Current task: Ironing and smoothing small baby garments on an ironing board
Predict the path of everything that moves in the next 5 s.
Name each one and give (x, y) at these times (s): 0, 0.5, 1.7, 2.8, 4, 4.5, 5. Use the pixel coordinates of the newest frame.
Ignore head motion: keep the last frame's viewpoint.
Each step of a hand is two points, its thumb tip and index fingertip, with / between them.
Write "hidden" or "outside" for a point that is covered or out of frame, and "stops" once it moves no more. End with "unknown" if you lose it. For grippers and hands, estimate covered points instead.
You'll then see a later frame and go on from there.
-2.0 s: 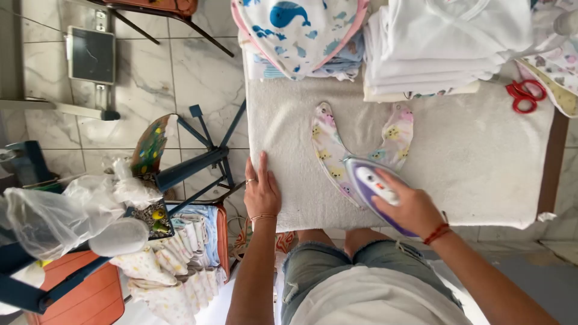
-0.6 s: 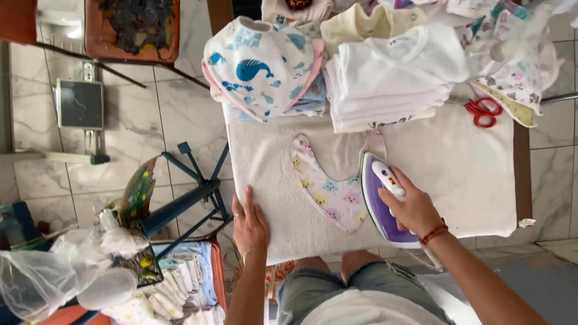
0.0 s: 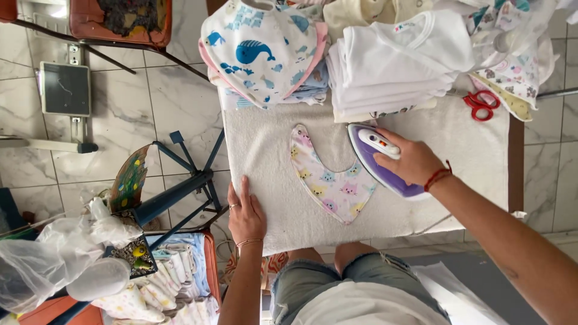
purple and white steam iron: (387, 161) (371, 163) (420, 151) (331, 196) (324, 191) (355, 211) (402, 182)
right hand: (375, 158)/(375, 130) (369, 177)/(356, 147) (407, 151)/(405, 125) (316, 202)/(320, 172) (307, 186)/(321, 160) (344, 222)/(340, 191) (396, 176)/(401, 153)

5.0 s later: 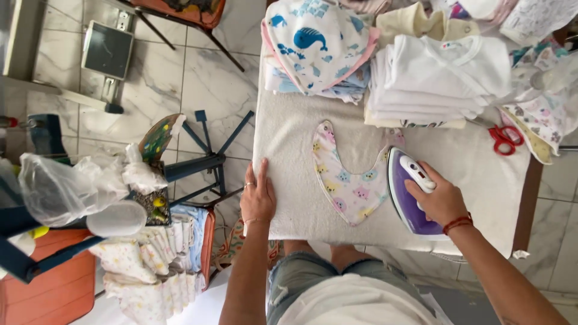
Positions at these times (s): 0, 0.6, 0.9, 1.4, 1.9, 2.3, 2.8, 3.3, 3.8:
purple and white steam iron: (414, 191) (409, 203) (365, 193) (457, 192) stops
pastel animal-print bib: (355, 192) (355, 192) (355, 192) (359, 187) (364, 191) (370, 205) (375, 221) (374, 219) (377, 214)
left hand: (267, 180)/(265, 160) (317, 167)/(319, 153) (307, 149)/(307, 137) (325, 142)/(316, 136) (346, 143)/(343, 147) (359, 170)/(354, 177) (368, 193)/(365, 191) (366, 196)/(363, 195) (369, 192)/(364, 193)
right hand: (409, 183)/(417, 164) (409, 213)/(404, 186) (356, 202)/(352, 178) (450, 185)/(462, 164) (382, 135)/(389, 143) (367, 182)/(361, 167) (376, 193)/(370, 185) (375, 194)/(367, 178) (374, 190)/(367, 184)

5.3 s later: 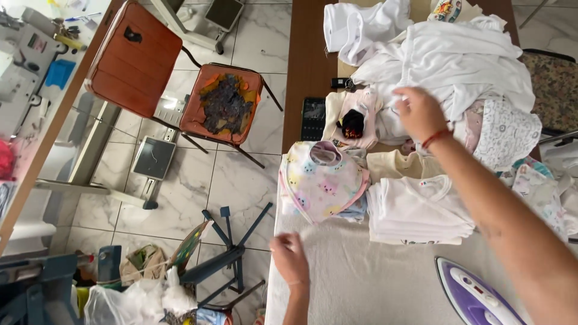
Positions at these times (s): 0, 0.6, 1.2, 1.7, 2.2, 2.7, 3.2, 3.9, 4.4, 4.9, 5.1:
white footed baby pants: hidden (489, 55) outside outside outside outside (396, 282) (346, 292) stops
left hand: (293, 235)/(291, 239) (319, 252)/(303, 253) outside outside outside outside (398, 318)/(381, 280) (305, 306)/(295, 302) (316, 315)/(323, 314) outside outside
right hand: (399, 101)/(393, 93) (517, 40)/(555, 22) outside outside outside outside outside outside outside outside outside

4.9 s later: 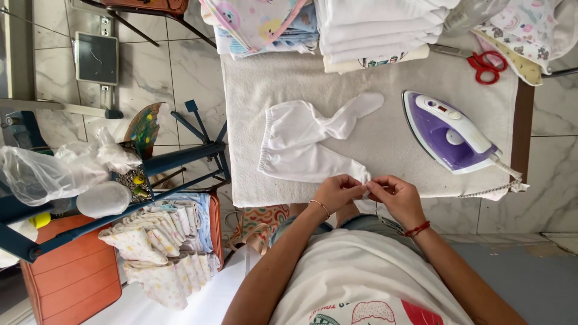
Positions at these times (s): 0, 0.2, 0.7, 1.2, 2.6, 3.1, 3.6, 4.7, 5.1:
purple and white steam iron: (447, 133) (447, 133) (447, 133) (447, 133) (447, 133) (435, 130) (387, 182) (295, 163) (406, 190)
white footed baby pants: (309, 144) (309, 143) (308, 143) (314, 143) (313, 144) (309, 145) (309, 145) (297, 130) (301, 144)
left hand: (366, 190)/(361, 189) (362, 183)/(356, 185) (360, 177)/(353, 178) (336, 181)/(336, 177) (353, 185)/(345, 182) (343, 188)/(335, 191) (341, 189)/(337, 187) (266, 129)/(262, 133) (260, 132)/(260, 140)
right hand: (365, 184)/(367, 183) (364, 182)/(365, 182) (372, 175)/(376, 176) (406, 179)/(407, 174) (395, 184)/(396, 170) (431, 130)/(453, 113) (392, 197)/(390, 170) (295, 173)/(288, 148) (412, 205)/(406, 174)

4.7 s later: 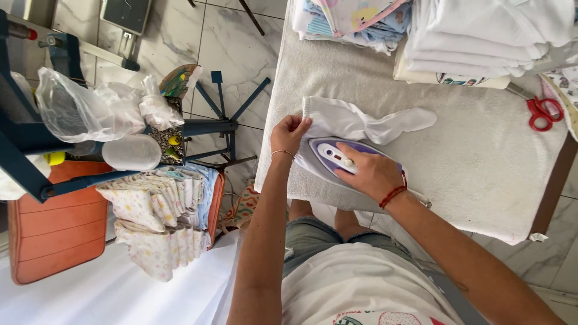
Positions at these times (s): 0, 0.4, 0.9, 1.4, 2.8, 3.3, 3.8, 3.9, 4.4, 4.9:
purple and white steam iron: (348, 162) (445, 214) (351, 168) (446, 196) (495, 186) (495, 186) (487, 178) (488, 181) (361, 152) (425, 215)
white footed baby pants: (341, 128) (346, 143) (340, 130) (344, 145) (322, 222) (340, 154) (343, 152) (344, 154) (316, 156) (331, 149)
left hand: (313, 120)/(305, 122) (309, 121)/(305, 129) (309, 120)/(305, 124) (315, 114)/(302, 119) (222, 256)/(221, 251) (331, 101)/(319, 102) (331, 105)/(318, 100) (330, 109)/(318, 102) (328, 105)/(320, 98) (315, 105)/(311, 96)
right hand: (338, 172)/(336, 145) (443, 230)/(443, 198) (337, 180)/(336, 153) (442, 195)/(452, 167) (414, 208)/(410, 205) (408, 197)/(415, 191) (490, 183)/(536, 169) (485, 181)/(516, 163) (354, 155)/(359, 131) (421, 223)/(431, 197)

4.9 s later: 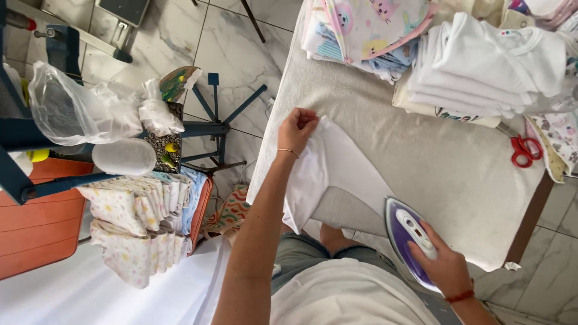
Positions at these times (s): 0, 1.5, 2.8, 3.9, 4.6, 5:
purple and white steam iron: (414, 242) (320, 175) (294, 188) (412, 214) outside outside
white footed baby pants: (327, 167) (303, 163) (308, 167) (327, 170) (419, 251) (445, 245)
left hand: (316, 123)/(313, 114) (281, 206)/(279, 210) (305, 231)/(300, 234) (303, 201)/(294, 206) (449, 295)/(414, 271) outside/(543, 302)
right hand: (409, 249)/(420, 224) (330, 192)/(312, 175) (297, 204)/(281, 184) (403, 206)/(410, 181) (381, 257)/(395, 206) (404, 238)/(401, 230)

